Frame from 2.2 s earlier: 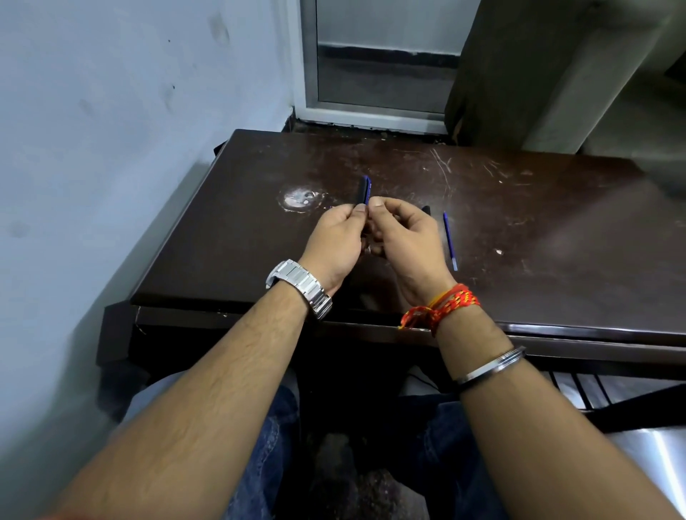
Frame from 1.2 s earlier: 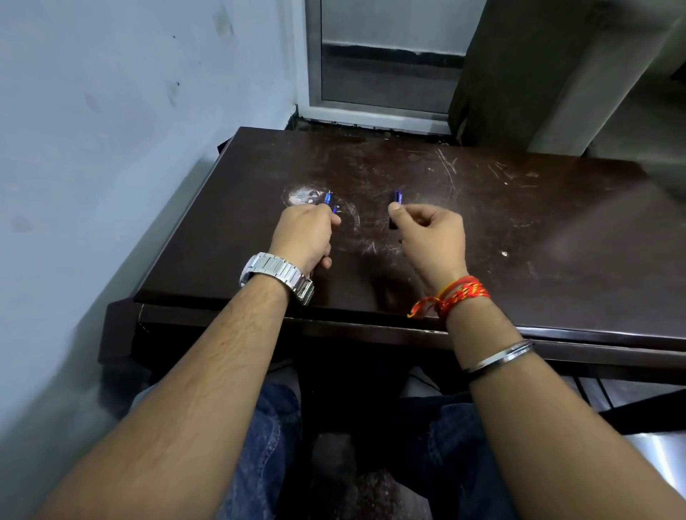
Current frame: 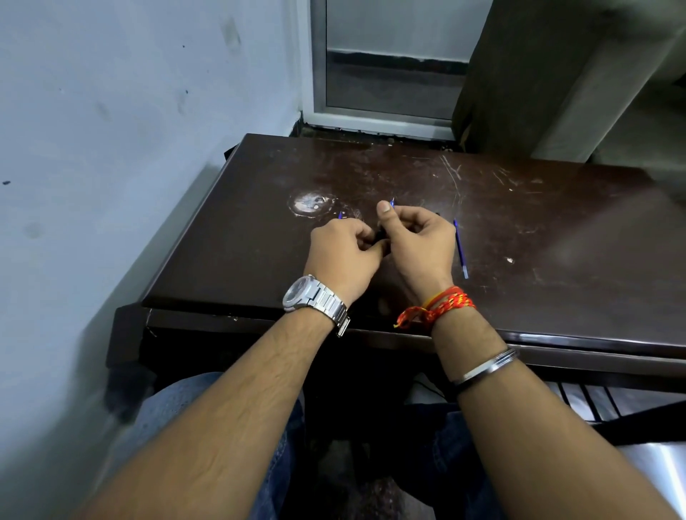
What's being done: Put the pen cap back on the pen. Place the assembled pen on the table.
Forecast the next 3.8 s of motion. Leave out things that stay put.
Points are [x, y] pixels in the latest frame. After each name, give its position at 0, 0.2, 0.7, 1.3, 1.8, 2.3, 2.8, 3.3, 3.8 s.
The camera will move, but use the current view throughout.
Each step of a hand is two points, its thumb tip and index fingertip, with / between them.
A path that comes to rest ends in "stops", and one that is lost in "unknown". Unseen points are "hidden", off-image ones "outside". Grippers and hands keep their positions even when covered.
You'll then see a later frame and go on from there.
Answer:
black pen barrel: [375, 238] [380, 236] [378, 232] [381, 235] [377, 238] [375, 242] [366, 246] [364, 243] [367, 252]
blue-tipped pen grip section: [387, 212] [388, 215] [385, 209] [390, 209] [389, 210] [392, 212] [434, 203] [418, 234] [403, 262]
blue ink refill: hidden hidden hidden hidden hidden hidden [384, 223] [378, 219] [410, 211]
left hand: [386, 241]/[379, 245] [382, 237]/[381, 257] [383, 234]/[383, 240] [381, 237]/[385, 245] [381, 240]/[384, 251] [378, 242]/[382, 254] [377, 242]/[376, 255] [373, 241]/[372, 249] [366, 251]/[361, 269]
right hand: [381, 202]/[381, 215] [391, 200]/[378, 217] [392, 198]/[391, 196] [389, 210]/[395, 199] [382, 206]/[404, 201] [376, 214]/[405, 205] [421, 209]/[438, 202] [389, 237]/[393, 249] [429, 191]/[423, 198]

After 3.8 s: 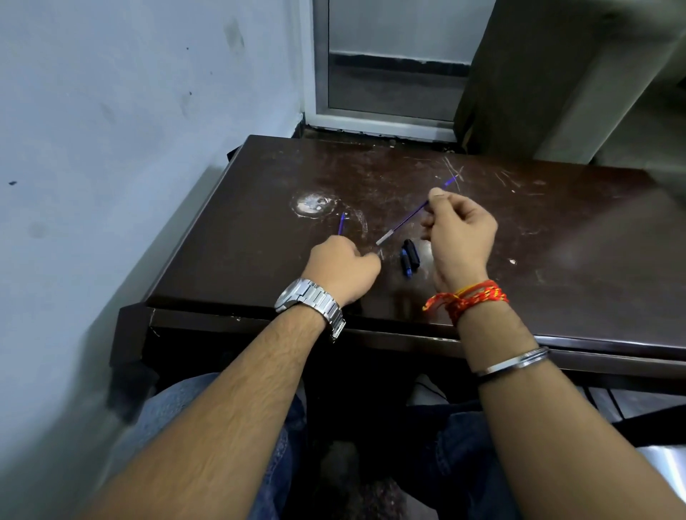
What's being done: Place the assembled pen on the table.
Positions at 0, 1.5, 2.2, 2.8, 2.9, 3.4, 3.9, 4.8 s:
black pen barrel: [370, 253] [299, 230] [354, 226] [378, 251] [377, 252] [369, 250] [367, 250] [379, 246]
blue-tipped pen grip section: [405, 264] [405, 264] [405, 264] [405, 264] [405, 264] [405, 264] [403, 245] [413, 181]
blue ink refill: [414, 212] [325, 216] stops
blue ink refill: hidden [462, 245] [452, 212] [423, 181] [420, 182] [385, 202] [383, 203] [394, 217]
left hand: [368, 252]/[363, 270] [321, 237]/[303, 246] [364, 231]/[376, 228] [397, 249]/[401, 234] [395, 247]/[399, 232] [387, 240]/[383, 225] [384, 243]/[383, 228] [390, 257]/[390, 242]
right hand: [431, 192]/[425, 200] [474, 242]/[472, 244] [452, 236]/[449, 237] [404, 202]/[400, 201] [401, 206]/[397, 204] [432, 222]/[416, 220] [400, 250]/[403, 251] [410, 188]/[407, 182]

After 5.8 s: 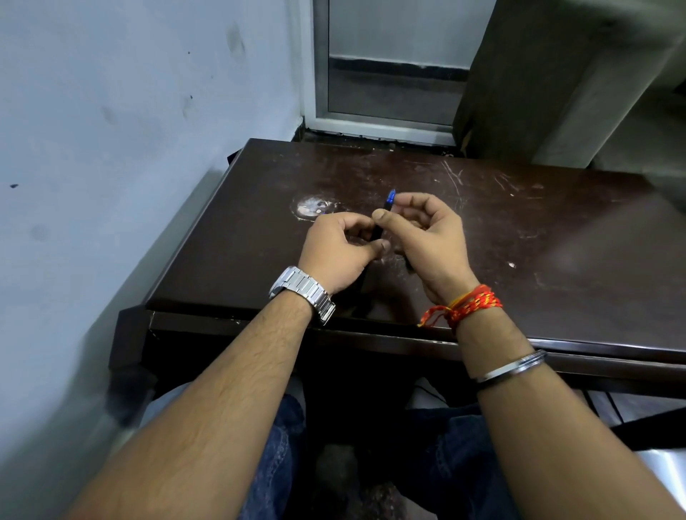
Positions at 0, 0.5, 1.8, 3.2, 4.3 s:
black pen barrel: [373, 242] [376, 250] [382, 253] [364, 250] [384, 247]
blue-tipped pen grip section: [387, 207] [390, 210] [395, 210] [369, 207] [395, 223]
left hand: [388, 245]/[384, 232] [392, 248]/[383, 238] [387, 248]/[389, 239] [380, 241]/[368, 237] [392, 258]/[388, 253]
right hand: [377, 211]/[391, 204] [373, 214]/[387, 209] [381, 210]/[380, 209] [399, 259]/[395, 255] [406, 199]/[417, 178]

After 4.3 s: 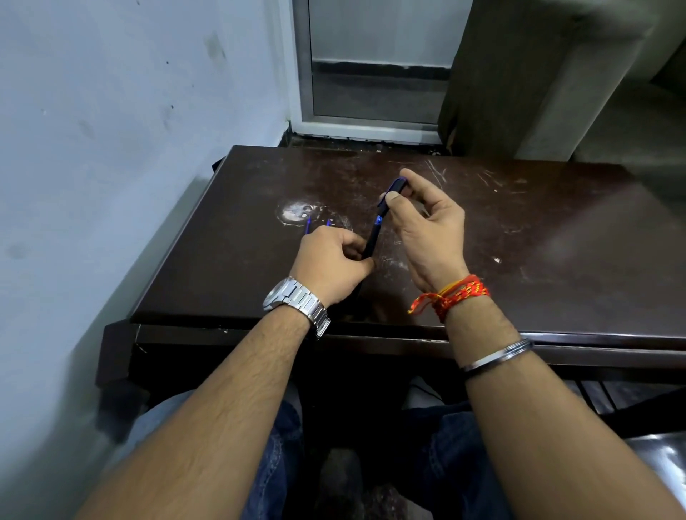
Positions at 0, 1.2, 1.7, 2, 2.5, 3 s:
black pen barrel: [369, 249] [376, 242] [446, 241] [442, 245] [443, 253] [423, 255]
black pen cap with blue clip: [392, 194] [381, 204] [465, 206] [441, 219] [445, 230] [419, 228]
left hand: [377, 259]/[373, 255] [388, 270]/[351, 212] [385, 255]/[347, 214] [380, 257]/[347, 219] [380, 259]/[350, 227] [379, 262]/[350, 232]
right hand: [388, 200]/[398, 178] [362, 245]/[378, 182] [438, 228]/[447, 228] [437, 236]/[447, 231] [451, 244]/[449, 246] [423, 242]/[421, 242]

